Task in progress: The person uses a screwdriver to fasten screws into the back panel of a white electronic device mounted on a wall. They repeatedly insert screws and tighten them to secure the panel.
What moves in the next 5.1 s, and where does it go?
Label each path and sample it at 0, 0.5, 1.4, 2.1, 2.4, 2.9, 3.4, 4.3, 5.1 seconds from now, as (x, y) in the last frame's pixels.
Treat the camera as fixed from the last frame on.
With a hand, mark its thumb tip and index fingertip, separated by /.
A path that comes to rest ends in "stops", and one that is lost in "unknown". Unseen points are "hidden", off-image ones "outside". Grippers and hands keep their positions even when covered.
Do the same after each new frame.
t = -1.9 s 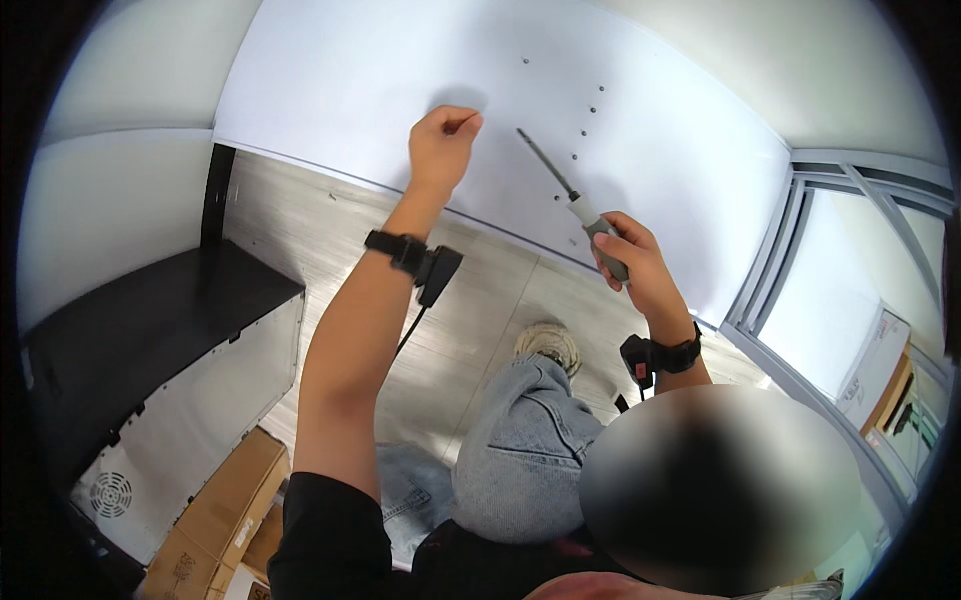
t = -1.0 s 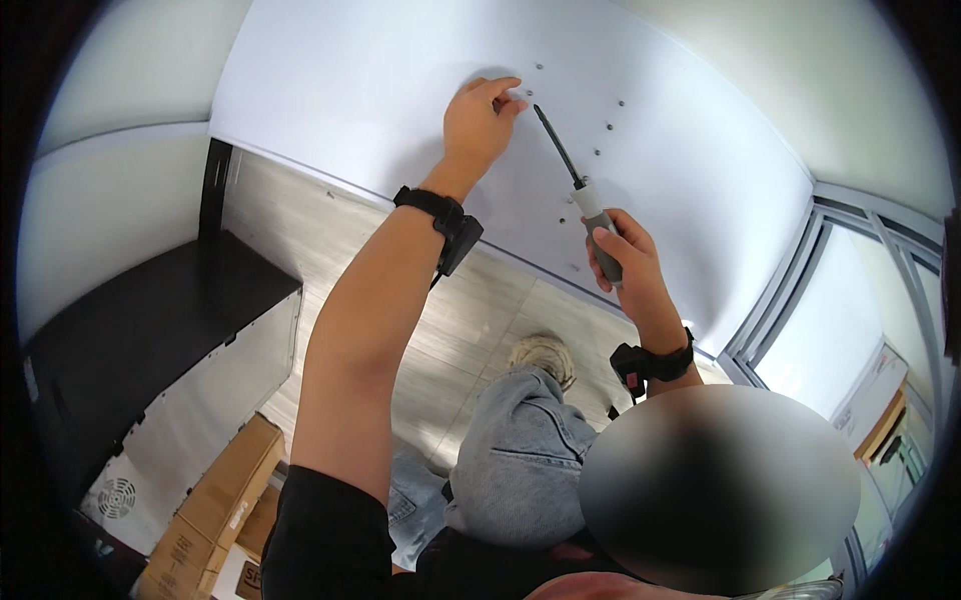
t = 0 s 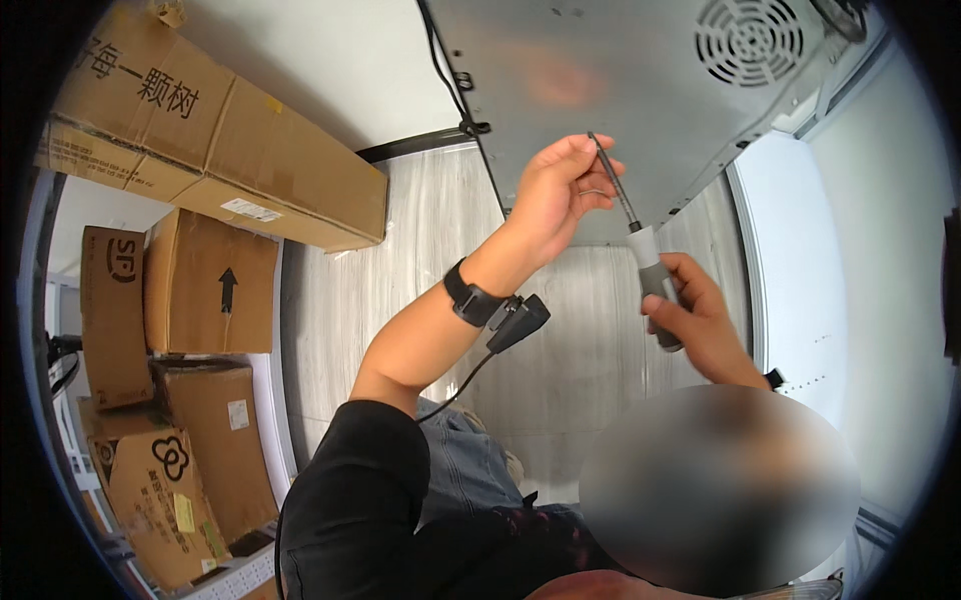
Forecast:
gray-handled screwdriver: (643, 246) (511, 235) (530, 214) (529, 226) (527, 225) (525, 227) (527, 227) (520, 225) (542, 242)
small metal screw: (590, 135) (516, 107) (528, 100) (517, 102) (522, 102) (530, 103) (530, 102) (536, 104) (540, 105)
left hand: (582, 139)/(605, 144) (494, 122)/(523, 116) (515, 111)/(534, 116) (529, 125)/(542, 121) (539, 131)/(545, 126) (543, 133)/(551, 129) (544, 135)/(551, 130) (543, 122)/(548, 134) (542, 125)/(560, 142)
right hand: (645, 301)/(645, 268) (504, 289)/(524, 241) (546, 260)/(532, 229) (529, 284)/(529, 240) (496, 291)/(528, 240) (500, 299)/(523, 244) (495, 308)/(515, 253) (505, 303)/(512, 258) (532, 315)/(541, 265)

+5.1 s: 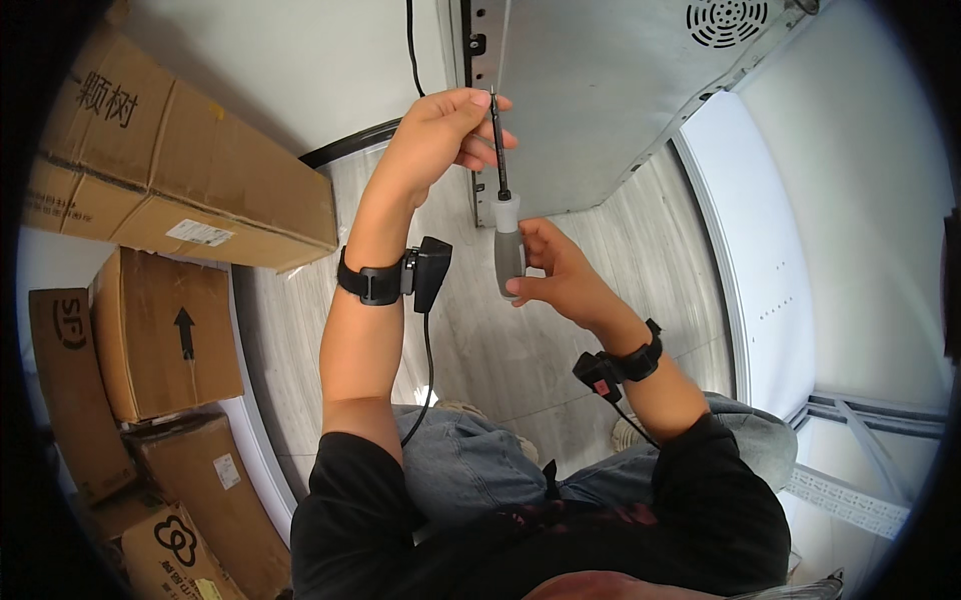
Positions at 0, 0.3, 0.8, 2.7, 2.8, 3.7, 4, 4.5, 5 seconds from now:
gray-handled screwdriver: (506, 210) (597, 229) (768, 277) (758, 321) (757, 319) (675, 255) (625, 251) (623, 236) (628, 234)
small metal screw: hidden hidden hidden (750, 266) (749, 266) (633, 181) (603, 159) (620, 146) (623, 146)
left hand: (488, 95)/(506, 110) (580, 104)/(594, 117) (752, 202)/(755, 204) (747, 268)/(749, 264) (747, 268)/(747, 263) (628, 175)/(641, 178) (601, 167)/(616, 164) (620, 157)/(634, 155) (622, 157)/(635, 157)
right hand: (510, 286)/(508, 236) (601, 294)/(591, 247) (777, 309)/(762, 300) (758, 330)/(753, 337) (759, 329)/(754, 335) (686, 291)/(679, 274) (629, 302)/(634, 261) (627, 282)/(630, 247) (641, 280)/(635, 247)

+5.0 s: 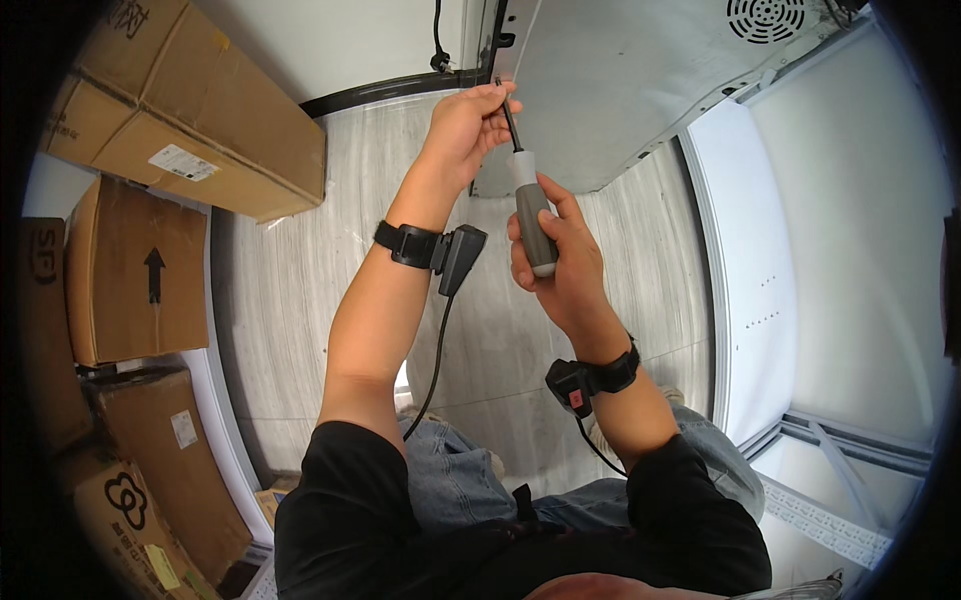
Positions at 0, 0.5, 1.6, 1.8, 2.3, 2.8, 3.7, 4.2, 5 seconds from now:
left hand: (498, 91)/(514, 88) (519, 95)/(519, 99) (522, 94)/(523, 99) (524, 98)/(521, 102) (523, 98)/(525, 104) (511, 97)/(525, 100) (515, 93)/(525, 97) (520, 98)/(524, 99) (514, 80)/(525, 93)
right hand: (547, 214)/(534, 181) (502, 228)/(516, 195) (495, 248)/(497, 213) (481, 255)/(487, 219) (489, 253)/(496, 220) (507, 249)/(502, 208) (512, 249)/(505, 216) (513, 240)/(519, 204) (514, 234)/(533, 209)

